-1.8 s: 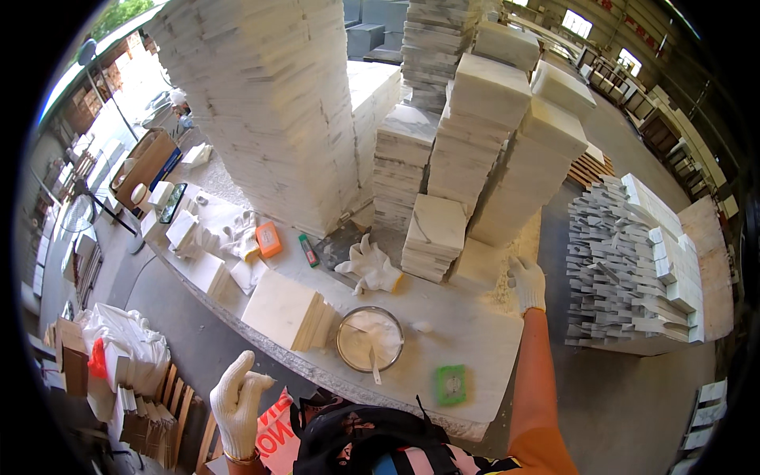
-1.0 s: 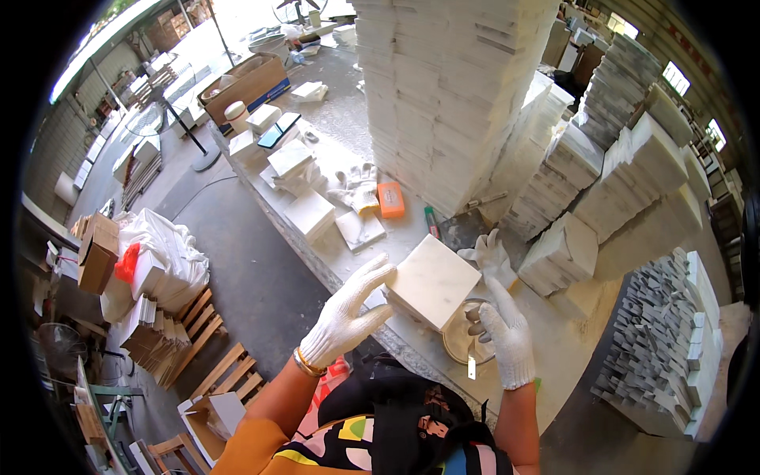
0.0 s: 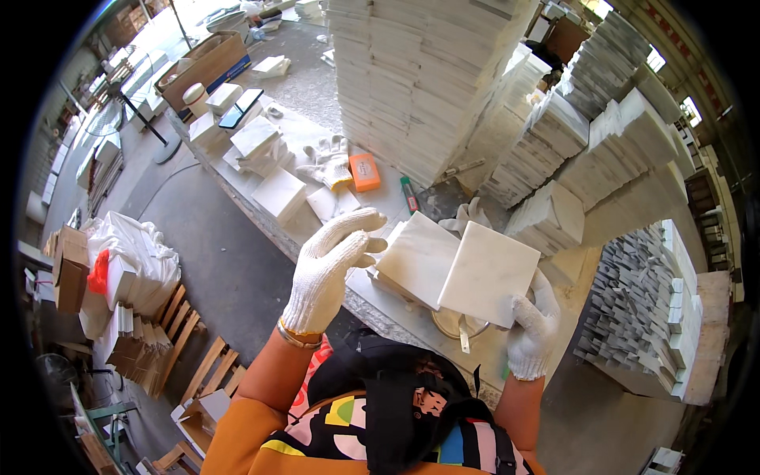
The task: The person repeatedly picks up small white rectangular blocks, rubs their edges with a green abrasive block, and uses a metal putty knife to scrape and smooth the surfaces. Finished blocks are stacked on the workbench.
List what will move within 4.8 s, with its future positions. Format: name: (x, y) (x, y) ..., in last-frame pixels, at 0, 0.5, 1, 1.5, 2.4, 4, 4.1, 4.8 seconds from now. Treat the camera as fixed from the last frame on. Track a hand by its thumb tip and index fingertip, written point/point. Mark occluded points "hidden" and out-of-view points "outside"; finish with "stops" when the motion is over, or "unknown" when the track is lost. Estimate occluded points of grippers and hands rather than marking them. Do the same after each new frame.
square white marble tile: (488, 274) (490, 285) (493, 311) (492, 327) (513, 335) (563, 297) (568, 291) (565, 255)
left hand: (360, 233)/(371, 214) (444, 263)/(461, 246) (465, 300)/(473, 284) (465, 314)/(471, 300) (508, 322)/(497, 292) (478, 364)/(493, 339) (476, 365)/(490, 340) (455, 357)/(467, 323)
right hand: (518, 300)/(519, 263) (522, 307)/(524, 266) (531, 310)/(522, 290) (568, 290)/(534, 282) (521, 308)/(499, 292) (568, 317)/(568, 304) (571, 311)/(572, 300) (569, 267)/(569, 265)

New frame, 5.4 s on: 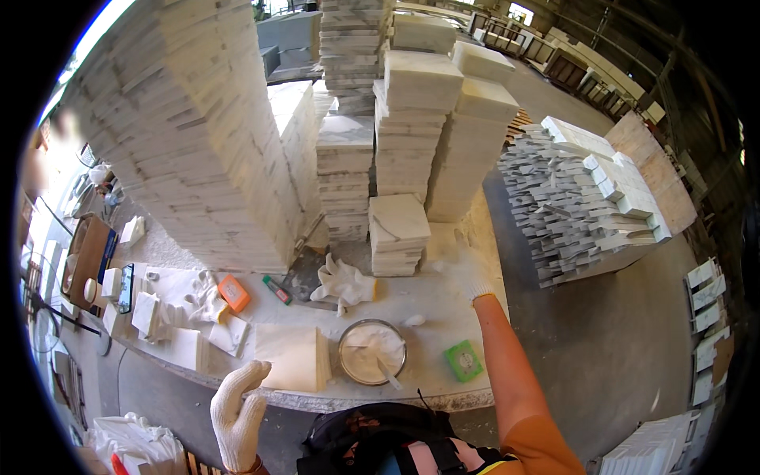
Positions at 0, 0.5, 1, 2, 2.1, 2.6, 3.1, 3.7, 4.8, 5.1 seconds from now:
square white marble tile: (446, 242) (446, 248) (457, 241) (451, 242) (451, 247) (453, 297) (403, 317) (414, 375) (382, 400) (370, 408)
left hand: (262, 398)/(255, 367) (259, 401)/(252, 372) (305, 390)/(292, 350) (332, 388)/(314, 339) (328, 388)/(312, 342) (319, 386)/(306, 342) (416, 367)/(393, 302) (409, 383)/(402, 348) (373, 409)/(368, 399) (365, 413)/(360, 406)
right hand: (441, 264)/(457, 234) (454, 240)/(458, 229) (450, 290)/(454, 270) (439, 231)/(456, 215) (455, 231)/(463, 220) (493, 279)/(448, 273) (444, 300)/(399, 291) (434, 341)/(389, 348) (418, 357)/(417, 347) (387, 387)/(395, 363)

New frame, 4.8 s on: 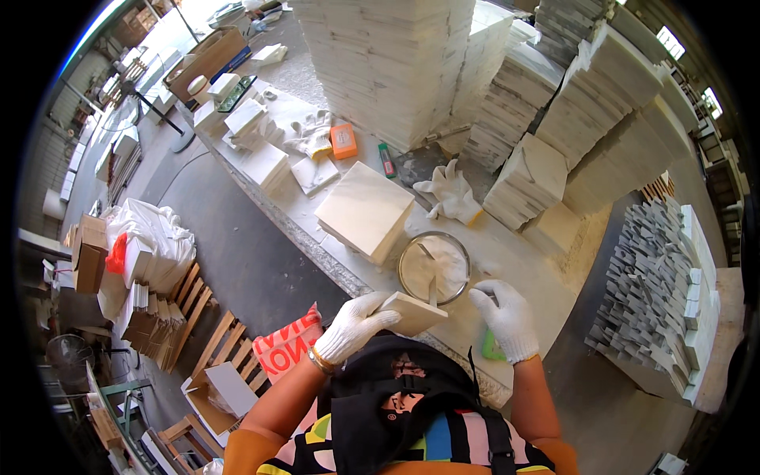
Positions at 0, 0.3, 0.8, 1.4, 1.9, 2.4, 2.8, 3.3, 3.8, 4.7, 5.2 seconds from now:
square white marble tile: (411, 313) (394, 314) (396, 308) (413, 305) (422, 305) (435, 304) (447, 301) (446, 301) (445, 300) (446, 303) (449, 305)
flat metal putty knife blade: (432, 291) (432, 291) (434, 290) (448, 278) (444, 270) (458, 269) (464, 269) stops
left hand: (397, 316)/(399, 304) (386, 315)/(384, 307) (384, 305)/(385, 298) (399, 302)/(403, 296) (407, 300)/(412, 296) (423, 294)/(424, 290) (439, 295)/(444, 275) (437, 292)/(437, 287) (434, 289)/(442, 274) (433, 295)/(437, 280) (437, 294)/(438, 289)
right hand: (473, 297)/(476, 289) (421, 308)/(442, 293) (432, 305)/(437, 283) (467, 298)/(466, 286) (461, 288)/(460, 281) (479, 292)/(476, 283) (485, 296)/(484, 286) stops

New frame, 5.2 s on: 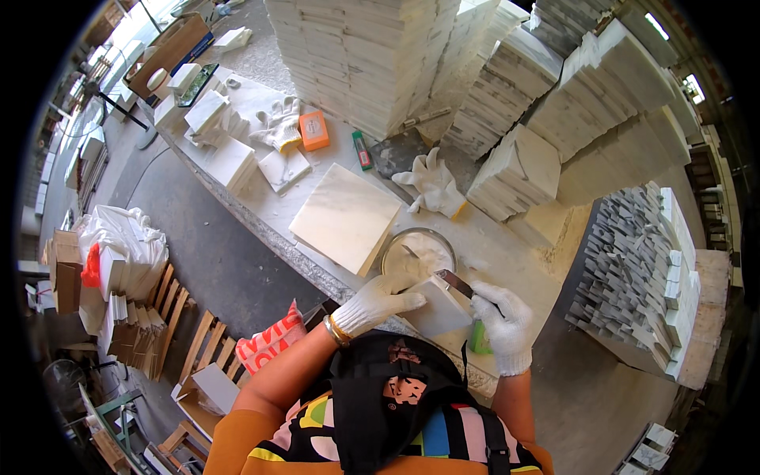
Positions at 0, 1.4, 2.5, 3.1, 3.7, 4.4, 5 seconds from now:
flat metal putty knife blade: (458, 284) (447, 294) (491, 280) (508, 295) hidden hidden hidden
small white glue bottle: (476, 264) (476, 264) (476, 264) (490, 287) (475, 305) stops
left hand: (423, 298)/(422, 289) (422, 307)/(424, 294) (405, 299)/(405, 296) (424, 305)/(427, 287) (422, 307)/(426, 290) stops
right hand: (476, 302)/(476, 287) (468, 297)/(459, 290) (481, 279)/(488, 280) (479, 303)/(485, 283) (467, 320)/(471, 301) stops

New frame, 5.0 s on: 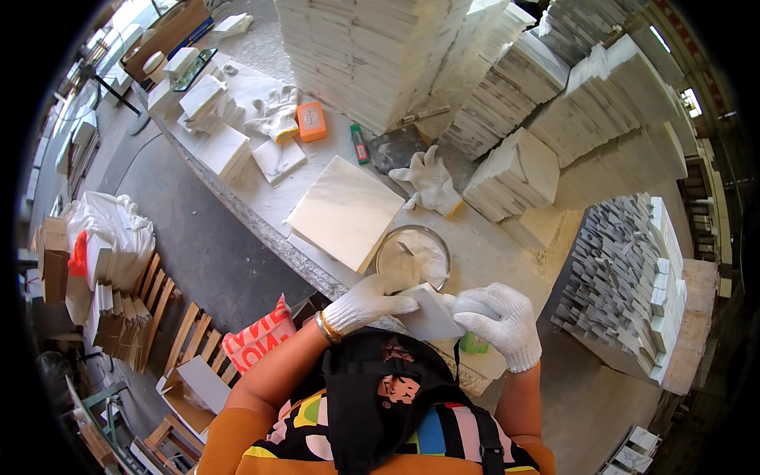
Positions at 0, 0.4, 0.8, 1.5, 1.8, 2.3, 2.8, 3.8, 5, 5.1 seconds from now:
square white marble tile: (427, 313) (429, 313) (428, 314) (428, 314) (429, 314) (423, 312) (423, 312) (414, 305) (397, 299) (397, 299)
flat metal putty knife blade: hidden hidden hidden hidden hidden hidden hidden (490, 272) (434, 273) (434, 274)
small white glue bottle: (469, 306) (468, 306) (467, 303) (466, 304) (466, 303) (471, 306) (473, 306) (481, 268) (477, 263) (477, 263)
left hand: (416, 307)/(420, 291) (416, 307)/(419, 292) (417, 308)/(421, 294) (417, 307)/(421, 293) (417, 309)/(421, 293) (412, 307)/(415, 290) (411, 306)/(414, 289) (406, 307)/(400, 292) (393, 283)/(389, 284) (394, 284)/(390, 284)
right hand: (460, 321)/(466, 300) (459, 320)/(466, 299) (460, 317)/(465, 297) (460, 318)/(466, 297) (459, 318)/(465, 298) (464, 320)/(467, 304) (462, 323)/(466, 305) (472, 274)/(478, 263) (446, 281)/(447, 274) (445, 281)/(446, 273)

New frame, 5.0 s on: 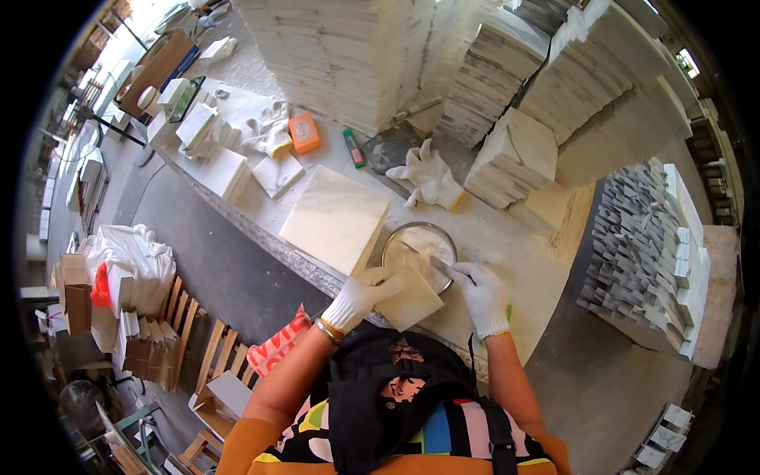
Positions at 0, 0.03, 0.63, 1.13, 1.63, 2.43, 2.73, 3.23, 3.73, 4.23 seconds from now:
square white marble tile: (407, 298) (407, 298) (409, 297) (409, 298) (410, 296) (408, 293) (409, 294) (410, 295) (422, 296) (432, 299)
flat metal putty knife blade: (444, 268) (444, 269) (439, 276) (439, 278) (445, 271) (438, 274) (439, 274) (444, 269) (511, 286) (504, 270)
left hand: (402, 283)/(400, 284) (403, 283)/(400, 283) (405, 284)/(403, 285) (405, 284)/(404, 278) (402, 280)/(402, 277) (402, 285)/(402, 277) (402, 288)/(403, 277) (401, 287)/(403, 277) (411, 283)/(413, 273) (420, 286)/(423, 278)
right hand: (456, 276)/(457, 268) (456, 275)/(456, 267) (455, 284)/(454, 274) (456, 288)/(456, 278) (463, 284)/(462, 274) (457, 284)/(455, 274) (457, 285)/(456, 275) (462, 283)/(461, 272) (493, 281)/(501, 277) (485, 267)/(490, 257)

